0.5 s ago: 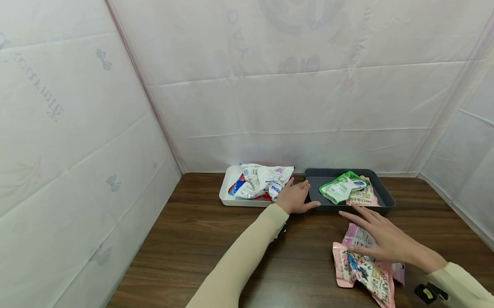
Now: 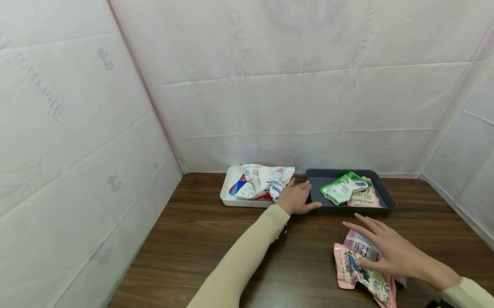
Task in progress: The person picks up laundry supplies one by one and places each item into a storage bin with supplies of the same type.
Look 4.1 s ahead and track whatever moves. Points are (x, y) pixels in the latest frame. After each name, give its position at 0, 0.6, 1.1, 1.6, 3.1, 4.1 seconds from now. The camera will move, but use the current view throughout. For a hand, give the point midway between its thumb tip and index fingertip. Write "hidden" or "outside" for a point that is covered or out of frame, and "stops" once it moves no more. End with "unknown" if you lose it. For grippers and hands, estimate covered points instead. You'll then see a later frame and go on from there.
right hand: (344, 243) (346, 255) (351, 268) (354, 276) (352, 279) (352, 281)

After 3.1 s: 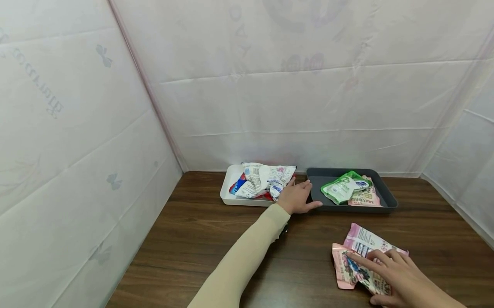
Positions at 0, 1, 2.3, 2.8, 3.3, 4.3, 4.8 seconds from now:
peach-pink printed laundry packet: (364, 273) (364, 273) (364, 272) (365, 270) (366, 268) (367, 265) (367, 261)
right hand: (353, 279) (353, 281) (354, 277) (356, 277) (358, 276) (359, 273) (362, 268)

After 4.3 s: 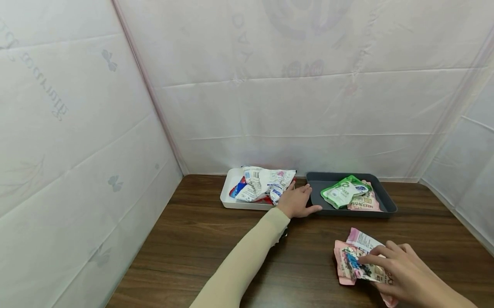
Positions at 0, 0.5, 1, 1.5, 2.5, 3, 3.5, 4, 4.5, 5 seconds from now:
peach-pink printed laundry packet: (367, 269) (367, 265) (367, 260) (368, 254) (368, 246) (367, 244) (367, 242) (367, 240) (366, 239) (365, 236)
right hand: (359, 277) (361, 272) (362, 267) (363, 260) (364, 252) (364, 250) (363, 248) (363, 246) (363, 244) (362, 241)

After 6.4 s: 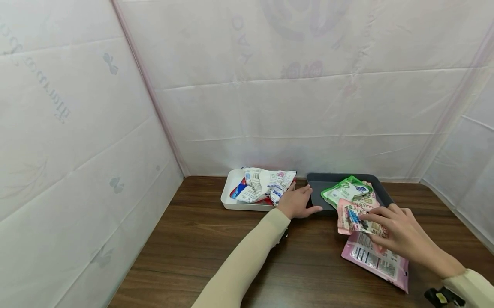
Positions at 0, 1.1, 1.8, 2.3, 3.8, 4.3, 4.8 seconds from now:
peach-pink printed laundry packet: (364, 221) (357, 202) (350, 195) (346, 189) (338, 186) (336, 186) (332, 187)
right hand: (360, 228) (354, 210) (345, 202) (342, 195) (332, 190) (329, 190) (325, 191)

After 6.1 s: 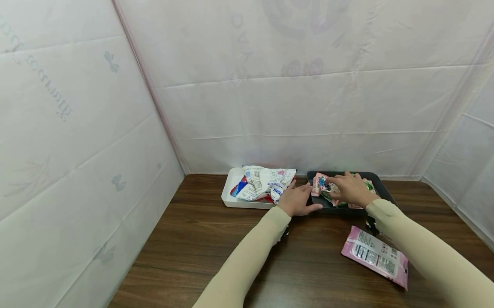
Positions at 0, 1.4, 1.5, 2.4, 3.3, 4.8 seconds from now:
right hand: (322, 190) (321, 189) (321, 189) (322, 189) (330, 189) (338, 217)

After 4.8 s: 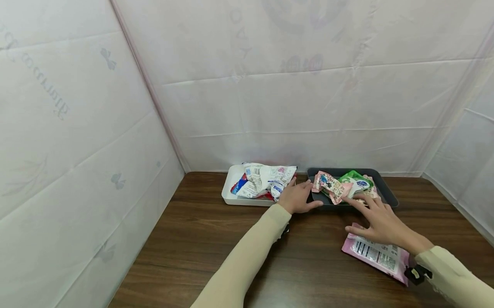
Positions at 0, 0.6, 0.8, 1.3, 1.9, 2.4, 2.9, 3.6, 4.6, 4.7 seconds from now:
right hand: (339, 215) (339, 228) (342, 234) (348, 245) (357, 251) (359, 253) stops

